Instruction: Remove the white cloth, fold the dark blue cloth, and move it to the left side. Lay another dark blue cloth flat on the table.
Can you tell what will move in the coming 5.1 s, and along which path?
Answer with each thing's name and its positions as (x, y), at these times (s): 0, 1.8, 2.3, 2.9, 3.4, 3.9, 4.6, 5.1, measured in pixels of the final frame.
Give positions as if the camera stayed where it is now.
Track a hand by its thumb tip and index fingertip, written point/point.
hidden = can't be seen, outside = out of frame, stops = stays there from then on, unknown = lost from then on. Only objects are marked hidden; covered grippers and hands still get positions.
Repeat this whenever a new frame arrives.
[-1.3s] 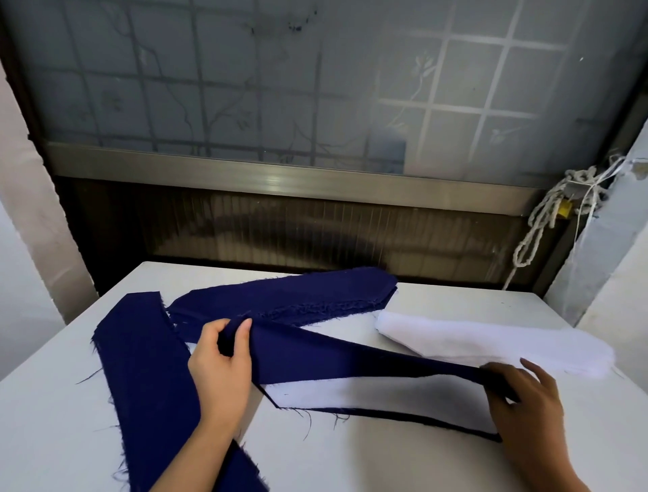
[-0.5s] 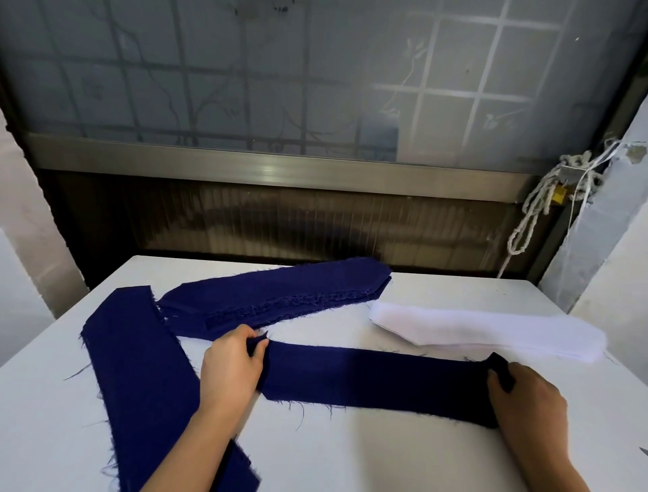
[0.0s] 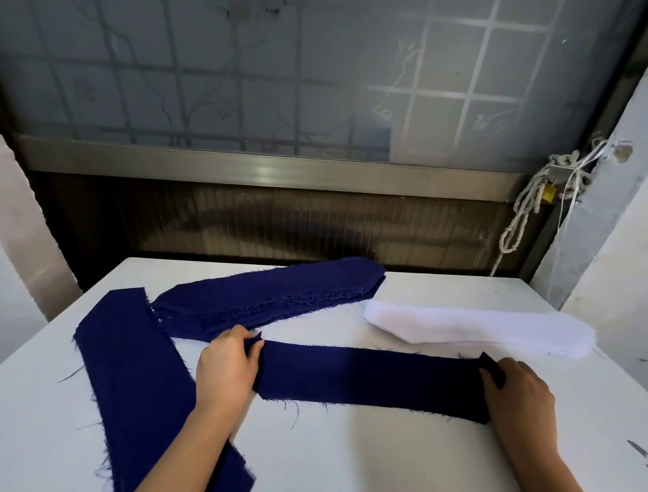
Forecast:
dark blue cloth strip: (368, 377) (143, 411) (137, 408) (109, 407) (124, 399) stops
dark blue cloth strip: (271, 284) (271, 284) (271, 284) (271, 284) (271, 284) (284, 283) (287, 280) (290, 281)
left hand: (259, 339)/(251, 334) (99, 294)/(97, 286) (140, 308)/(125, 288) (139, 318)/(126, 320) (143, 310)/(142, 305) (205, 298)/(201, 302) (218, 297)/(202, 290) (213, 298)/(209, 289)

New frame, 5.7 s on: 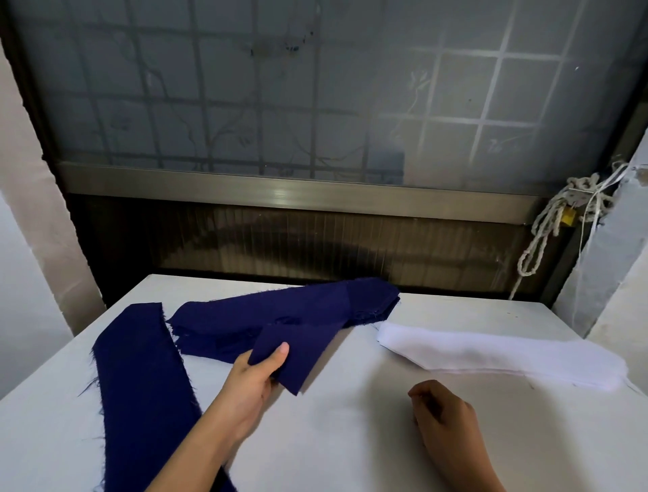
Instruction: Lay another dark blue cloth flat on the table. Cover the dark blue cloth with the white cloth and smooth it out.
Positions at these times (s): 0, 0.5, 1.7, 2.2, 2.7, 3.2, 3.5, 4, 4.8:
dark blue cloth strip: (319, 325) (337, 328) (400, 410) (391, 433) stops
white lining strip: (501, 353) (501, 353) (501, 353) (501, 353) (498, 355) (501, 354) (515, 355) (417, 393) (380, 391)
left hand: (289, 347)/(299, 342) (298, 376)/(308, 366) (255, 356)/(252, 350) (279, 371)/(280, 376) (272, 368)/(274, 373) (274, 367)/(275, 371) (273, 367)/(277, 370) (279, 353)/(287, 394) (279, 363)/(266, 390)
right hand: (419, 406)/(410, 404) (335, 391)/(323, 348) (524, 407)/(522, 383) (440, 352)/(438, 342) (420, 338)/(419, 330) (442, 341)/(439, 342) (460, 332)/(451, 336) (343, 387)/(340, 379) (392, 391)/(377, 357)

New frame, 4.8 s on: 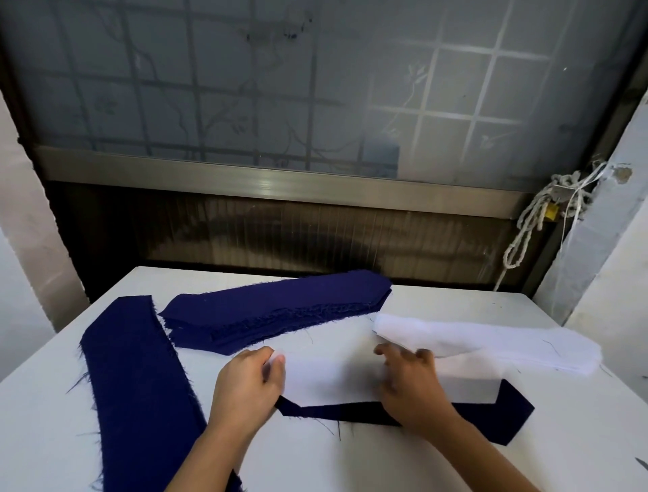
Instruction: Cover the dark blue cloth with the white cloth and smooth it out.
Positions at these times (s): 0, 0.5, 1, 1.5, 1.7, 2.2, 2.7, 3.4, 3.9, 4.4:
white lining strip: (377, 379) (393, 382) (397, 392) (394, 392) stops
left hand: (278, 354)/(266, 381) (274, 352)/(256, 380) (276, 356)/(265, 368) (273, 355)/(265, 364) (272, 353)/(265, 363) (269, 353)/(264, 363) (264, 354)/(257, 350) (257, 354)/(261, 358) stops
right hand: (388, 379)/(373, 347) (501, 390)/(504, 361) (504, 400)/(508, 371) (511, 406)/(513, 377) (515, 408)/(519, 380) (514, 409)/(522, 383) (515, 411)/(518, 381) (411, 329)/(413, 328) (411, 331)/(413, 324) (432, 327)/(430, 333)

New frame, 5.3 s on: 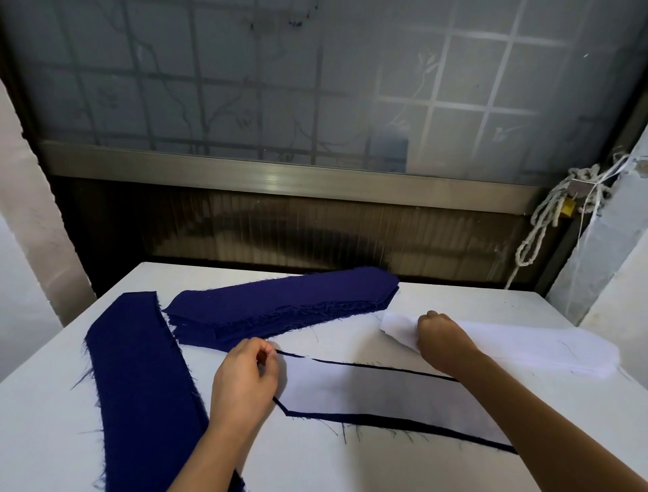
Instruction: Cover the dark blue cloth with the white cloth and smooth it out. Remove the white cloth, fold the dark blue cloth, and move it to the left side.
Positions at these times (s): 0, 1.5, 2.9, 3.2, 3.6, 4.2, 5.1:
white lining strip: (502, 344) (494, 348) (403, 387) (404, 395) (404, 396) (408, 398) (410, 398)
left hand: (270, 355)/(277, 360) (286, 346)/(289, 360) (282, 350)/(276, 361) (278, 353)/(262, 349) (278, 359)/(269, 377) (263, 367)/(263, 351) (218, 310)/(212, 307)
right hand: (420, 333)/(420, 323) (407, 331)/(405, 342) (522, 391)/(535, 365) (520, 390)/(531, 370) (526, 396)/(523, 383) (542, 423)/(534, 392) (517, 409)/(522, 401)

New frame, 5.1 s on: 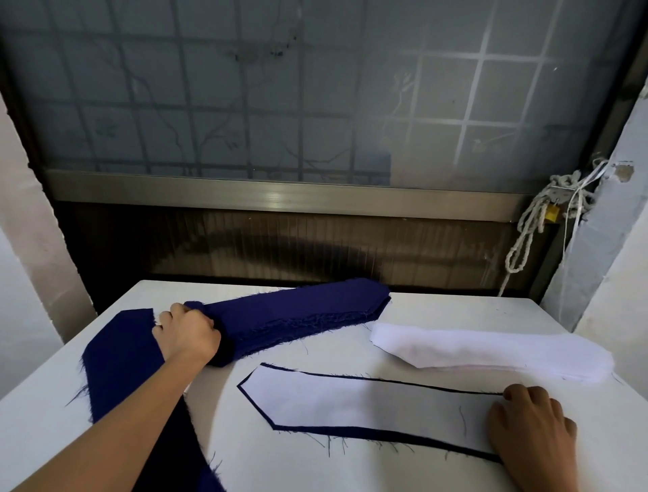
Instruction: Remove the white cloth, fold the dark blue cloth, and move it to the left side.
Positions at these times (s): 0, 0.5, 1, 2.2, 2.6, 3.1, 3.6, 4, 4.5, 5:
dark blue cloth strip: (281, 306) (287, 306) (281, 307) (315, 340) (353, 365) (378, 405) (380, 408) (381, 408) stops
left hand: (209, 325)/(205, 322) (223, 324)/(212, 312) (196, 304)/(188, 305) (221, 346)/(230, 340) (224, 339)/(230, 338) (252, 353)/(248, 360) (257, 362)/(253, 367) (260, 361)/(254, 359) (250, 370)/(244, 367) (277, 368)/(256, 382)
right hand: (504, 417)/(510, 409) (501, 413)/(509, 407) (501, 417)/(509, 409) (328, 364)/(307, 354) (483, 365)/(477, 358) (512, 399)/(517, 380) (517, 403)/(518, 389) (517, 403)/(515, 399) (530, 413)/(528, 406) (492, 400)/(518, 416)

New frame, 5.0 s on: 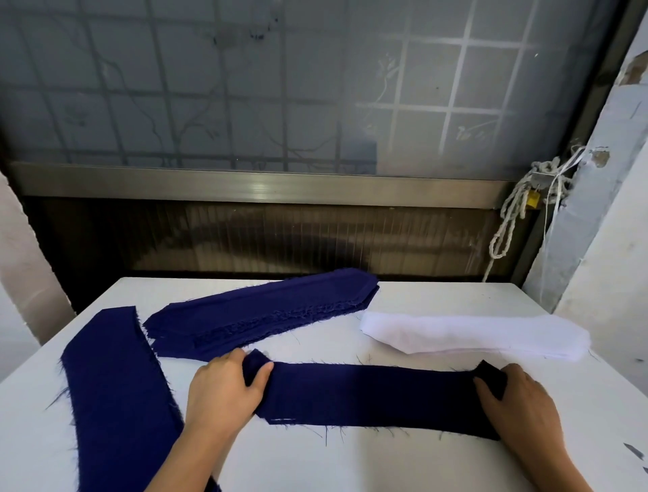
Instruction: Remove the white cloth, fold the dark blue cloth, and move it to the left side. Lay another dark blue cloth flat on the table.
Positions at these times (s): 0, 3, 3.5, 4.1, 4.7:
dark blue cloth strip: (377, 396) (86, 433) (99, 437) stops
left hand: (267, 361)/(246, 376) (96, 341)/(70, 348) (187, 314)/(182, 316) (222, 329)/(222, 337) (259, 341)/(254, 341)
right hand: (479, 382)/(504, 395) outside (328, 412)/(327, 388) (394, 392)/(392, 384) (396, 395)/(397, 396)

